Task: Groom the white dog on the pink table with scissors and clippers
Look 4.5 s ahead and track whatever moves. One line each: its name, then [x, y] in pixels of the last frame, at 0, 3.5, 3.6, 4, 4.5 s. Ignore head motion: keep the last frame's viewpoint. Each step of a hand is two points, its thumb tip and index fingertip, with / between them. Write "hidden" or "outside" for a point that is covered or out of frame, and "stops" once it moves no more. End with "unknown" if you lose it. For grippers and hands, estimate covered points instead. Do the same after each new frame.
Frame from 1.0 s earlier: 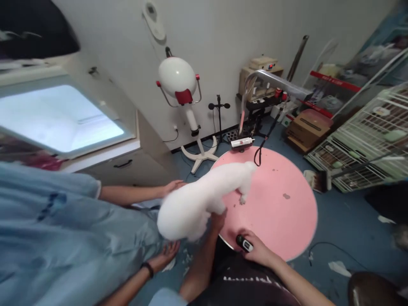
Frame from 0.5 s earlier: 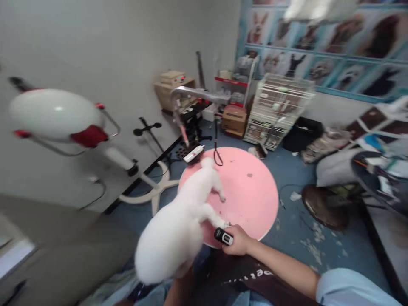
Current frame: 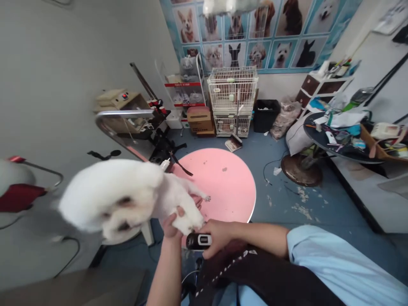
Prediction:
white fluffy dog: [143, 197] [133, 189] [130, 187] [151, 173] [142, 185]
black and silver clipper: [200, 241] [194, 216] [203, 204] [197, 221] [193, 236]
left hand: [183, 206]/[184, 216] [52, 235]/[63, 253] [53, 239]/[37, 252] [121, 226]/[94, 239] [46, 258]/[80, 259]
right hand: [203, 258]/[204, 247] [188, 216]/[188, 211] [196, 202]/[195, 203] [191, 225]/[191, 221] [185, 240]/[185, 233]

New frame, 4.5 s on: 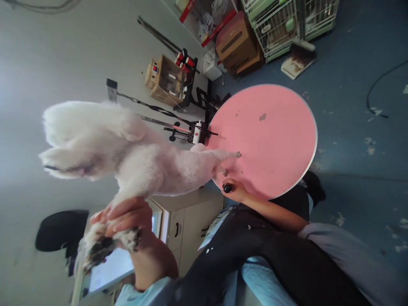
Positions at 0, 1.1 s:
left hand: [71, 226]/[98, 223] [72, 241]/[107, 226]

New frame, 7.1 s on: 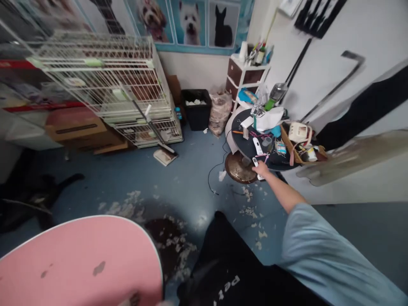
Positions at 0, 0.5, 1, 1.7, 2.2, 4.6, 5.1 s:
slim white clipper: [258, 167] hidden hidden outside outside [205, 273] [190, 257]

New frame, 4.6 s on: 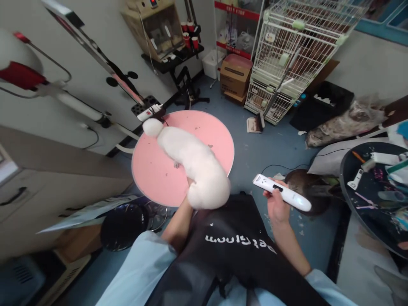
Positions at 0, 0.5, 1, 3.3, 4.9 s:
white fluffy dog: hidden [218, 153] [224, 148] [215, 147] [217, 143]
slim white clipper: [282, 192] [253, 183] [257, 174] [245, 169] [259, 183]
right hand: [275, 188]/[276, 183] [252, 181]/[251, 181] [255, 174]/[253, 174] [243, 173]/[240, 172] [255, 187]/[256, 187]

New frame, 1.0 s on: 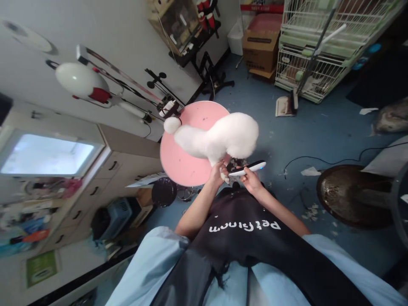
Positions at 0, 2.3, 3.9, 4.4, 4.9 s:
white fluffy dog: [214, 140] [207, 139] [204, 136] [212, 142] [209, 138]
slim white clipper: [247, 169] [234, 162] [249, 178] [274, 197] [262, 185]
left hand: [226, 160]/[223, 161] [222, 169]/[218, 171] [244, 176]/[239, 175] [244, 183]/[239, 180] [240, 176]/[236, 176]
right hand: [241, 169]/[244, 168] [229, 167]/[229, 165] [242, 182]/[245, 182] [264, 189]/[270, 189] [257, 177]/[256, 180]

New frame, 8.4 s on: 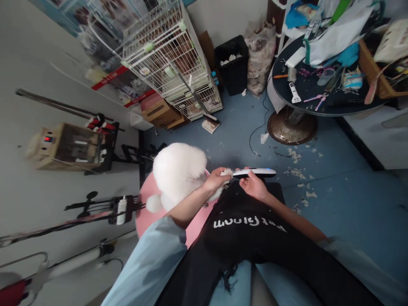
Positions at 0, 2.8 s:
white fluffy dog: [177, 177] [142, 265]
slim white clipper: [254, 173] [209, 174]
left hand: [235, 176]/[229, 174] [162, 240]/[162, 242]
right hand: [248, 171]/[247, 169] [205, 184]/[208, 177]

